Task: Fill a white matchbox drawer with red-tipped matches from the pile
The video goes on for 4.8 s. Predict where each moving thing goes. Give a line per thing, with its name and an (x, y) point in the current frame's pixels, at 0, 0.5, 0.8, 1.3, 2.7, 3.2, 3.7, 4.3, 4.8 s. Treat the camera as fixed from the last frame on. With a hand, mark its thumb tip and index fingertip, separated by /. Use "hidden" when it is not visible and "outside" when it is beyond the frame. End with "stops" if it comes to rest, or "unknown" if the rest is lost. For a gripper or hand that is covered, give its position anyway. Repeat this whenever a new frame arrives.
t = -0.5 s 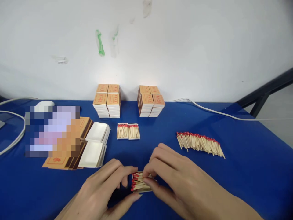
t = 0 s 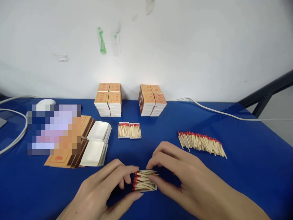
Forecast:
white matchbox drawer: (145, 181) (148, 187) (148, 189) (146, 186) (147, 185) (147, 183) (145, 181) stops
bunch of red-tipped matches: (145, 180) (147, 186) (148, 188) (146, 185) (147, 184) (146, 182) (145, 180) stops
left hand: (138, 188)/(140, 173) (139, 188)/(143, 177) (144, 198)/(143, 170) (143, 200)/(145, 168) (144, 194)/(154, 177) (136, 194)/(151, 177) unknown
right hand: (153, 174)/(148, 175) (152, 188)/(154, 185) outside/(144, 164) (147, 212)/(143, 180) (146, 175)/(140, 166) (146, 172)/(142, 170) (146, 174)/(141, 170) (148, 176)/(139, 163) (149, 176)/(139, 163)

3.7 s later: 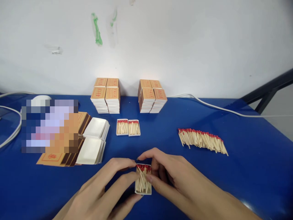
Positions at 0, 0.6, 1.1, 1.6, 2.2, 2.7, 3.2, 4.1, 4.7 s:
white matchbox drawer: (143, 180) (143, 179) (143, 179) (143, 179) (141, 176) (138, 181) (147, 179) (150, 167) (147, 167)
bunch of red-tipped matches: (143, 178) (143, 178) (143, 177) (143, 177) (141, 175) (138, 180) (147, 179) (149, 167) (147, 167)
right hand: (144, 172)/(139, 168) (147, 174)/(138, 161) (148, 174)/(137, 160) (149, 166)/(139, 158) (155, 168)/(136, 163) (148, 184)/(136, 156) (153, 183)/(143, 178) (153, 175)/(145, 164) (151, 174)/(142, 166)

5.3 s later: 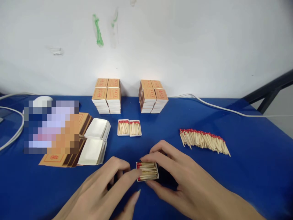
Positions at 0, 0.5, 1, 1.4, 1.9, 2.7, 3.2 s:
white matchbox drawer: (147, 171) (151, 171) (151, 170) (150, 169) (150, 168) (152, 159) (153, 129)
bunch of red-tipped matches: (147, 171) (150, 170) (151, 169) (149, 168) (149, 168) (152, 158) (153, 128)
right hand: (152, 178)/(144, 171) (147, 186)/(144, 156) (155, 183)/(147, 161) (155, 179)/(146, 159) (154, 180)/(146, 160) (157, 169)/(150, 151) (153, 138)/(150, 125)

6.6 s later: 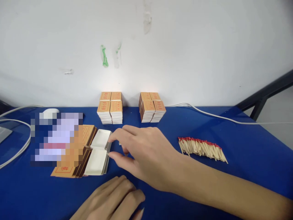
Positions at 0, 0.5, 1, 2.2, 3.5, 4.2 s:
white matchbox drawer: (101, 139) (105, 143) (145, 163) (148, 177) (149, 178) (151, 182)
pile of red-tipped matches: (202, 149) (202, 149) (202, 149) (201, 147) (179, 145) (179, 145)
right hand: (111, 152)/(113, 144) (110, 154)/(113, 158) (156, 172)/(154, 176) (190, 147)/(213, 135) (218, 123)/(215, 117) (177, 142)/(172, 139)

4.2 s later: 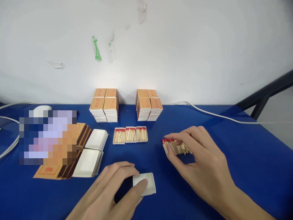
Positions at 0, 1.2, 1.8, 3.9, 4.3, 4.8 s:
right hand: (173, 142)/(168, 139) (160, 148)/(165, 152) (160, 150)/(165, 157) (157, 152)/(161, 151) (168, 146)/(166, 145) (168, 146)/(168, 146)

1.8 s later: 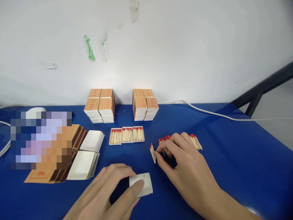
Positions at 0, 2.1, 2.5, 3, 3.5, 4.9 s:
right hand: (157, 149)/(162, 157) (154, 152)/(157, 151) (165, 146)/(162, 145) (164, 145)/(165, 145) (163, 146)/(165, 148) (166, 145)/(163, 144)

